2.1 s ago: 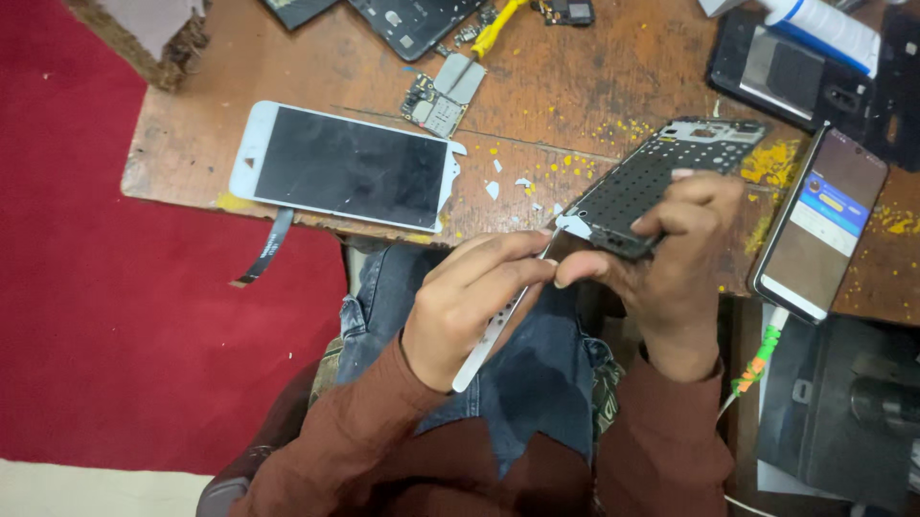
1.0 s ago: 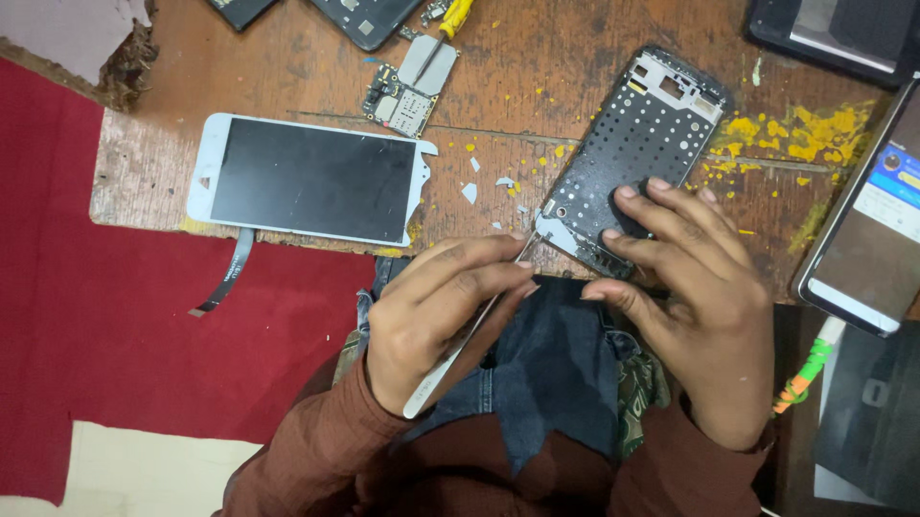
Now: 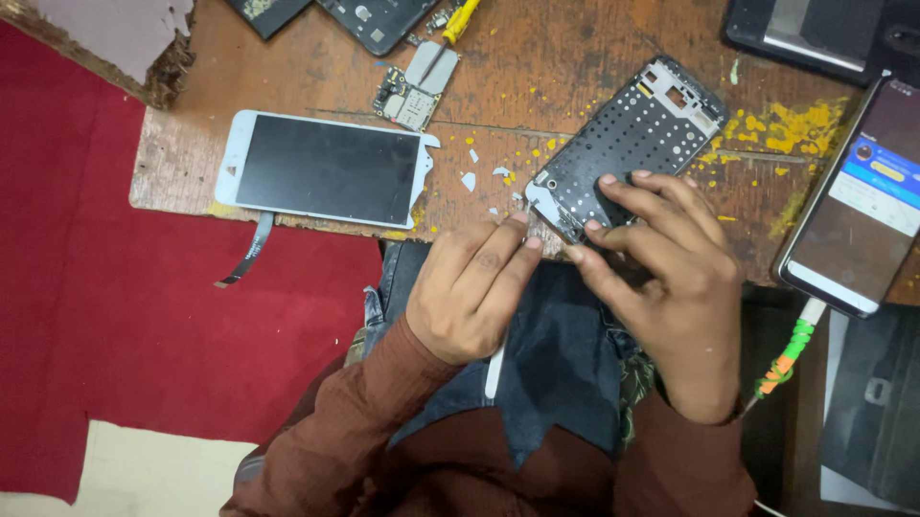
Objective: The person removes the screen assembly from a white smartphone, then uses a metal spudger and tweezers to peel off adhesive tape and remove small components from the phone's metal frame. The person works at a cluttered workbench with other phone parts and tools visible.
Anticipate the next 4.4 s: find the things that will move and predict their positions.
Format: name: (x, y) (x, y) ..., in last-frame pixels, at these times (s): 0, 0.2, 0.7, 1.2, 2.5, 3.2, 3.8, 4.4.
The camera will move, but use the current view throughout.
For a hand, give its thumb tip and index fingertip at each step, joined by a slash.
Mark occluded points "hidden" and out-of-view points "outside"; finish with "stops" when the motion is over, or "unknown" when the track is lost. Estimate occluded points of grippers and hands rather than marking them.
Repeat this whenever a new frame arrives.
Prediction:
silver metal tweezers: (509, 302) (501, 300) (487, 295) (518, 305) (491, 292) (516, 291) (491, 274) (478, 273)
left hand: (522, 270)/(532, 235) (520, 264)/(526, 233) (530, 255)/(526, 232) (526, 276)/(544, 233) (524, 235)/(525, 215) (523, 255)/(542, 217) (528, 231)/(535, 206) (524, 224)/(528, 202)
right hand: (579, 253)/(601, 231) (579, 252)/(600, 237) (579, 252)/(593, 197) (580, 256)/(592, 213) stops

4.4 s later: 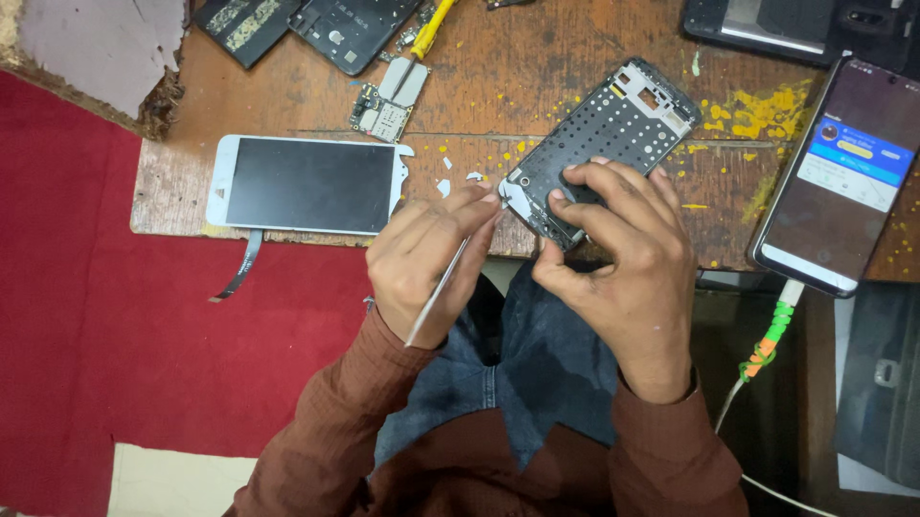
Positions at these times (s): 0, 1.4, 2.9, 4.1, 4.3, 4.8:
silver metal tweezers: (450, 270) (475, 282) (421, 242) (410, 270) (394, 270) (355, 306)
left hand: (492, 219)/(491, 197) (502, 236)/(505, 208) (476, 235)/(484, 216) (465, 271)/(474, 251) (444, 267)/(455, 248) (402, 295)/(411, 279)
right hand: (549, 245)/(559, 207) (548, 241)/(559, 204) (521, 257)/(550, 203) (517, 267)/(531, 252) (532, 258)/(522, 250) (523, 224)/(509, 216)

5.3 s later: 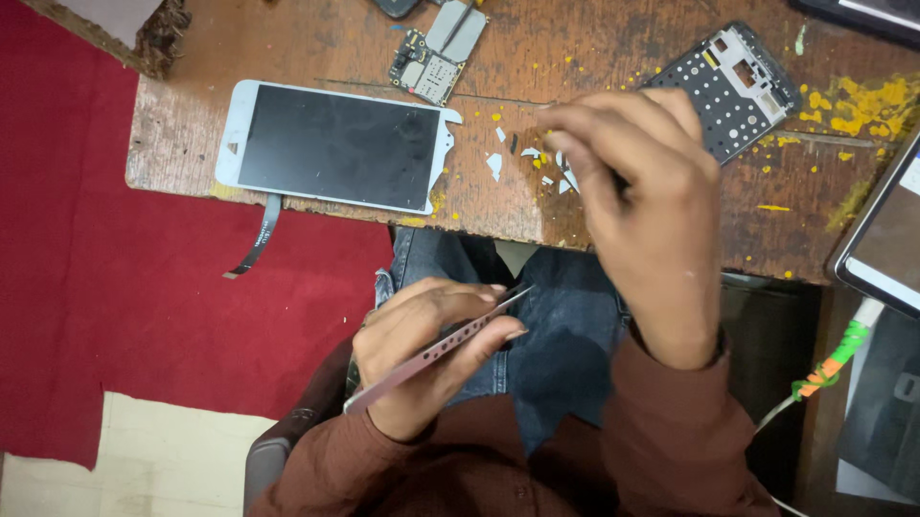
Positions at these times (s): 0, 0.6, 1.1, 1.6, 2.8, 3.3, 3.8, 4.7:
black perforated metal phone frame: (683, 124) (686, 144) (685, 144) (684, 143) (686, 144) (689, 152) (685, 187) (683, 206)
silver metal tweezers: (438, 349) (521, 304) (527, 299) (524, 298) (519, 292) (531, 287) (536, 274) (554, 272)
left hand: (519, 323)/(483, 297) (562, 245)/(554, 224) (566, 245)/(557, 223) (563, 246)/(556, 222) (561, 238)/(562, 219) (570, 239)/(563, 211) (574, 229)/(567, 188) (575, 227)/(579, 193)
right hand: (565, 139)/(557, 117) (585, 244)/(615, 183) (584, 240)/(612, 189) (583, 240)/(610, 189) (590, 235)/(607, 192) (572, 264)/(607, 187) (564, 268)/(599, 185) (573, 266)/(605, 185)

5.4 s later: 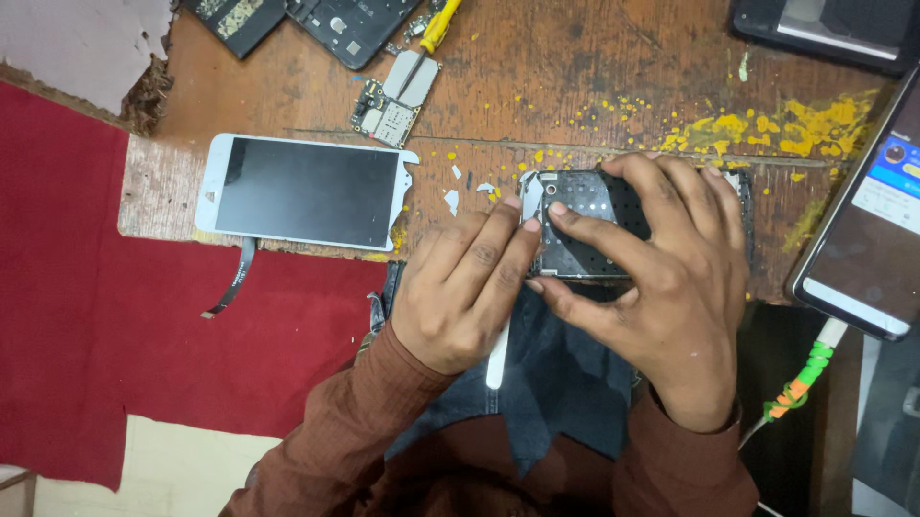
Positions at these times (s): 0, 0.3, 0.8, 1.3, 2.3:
silver metal tweezers: (509, 293) (511, 298) (482, 278) (493, 290) (463, 288)
left hand: (516, 259)/(527, 216) (531, 246)/(529, 214) (526, 229)/(513, 206) (526, 245)/(519, 213) (500, 231)/(490, 216)

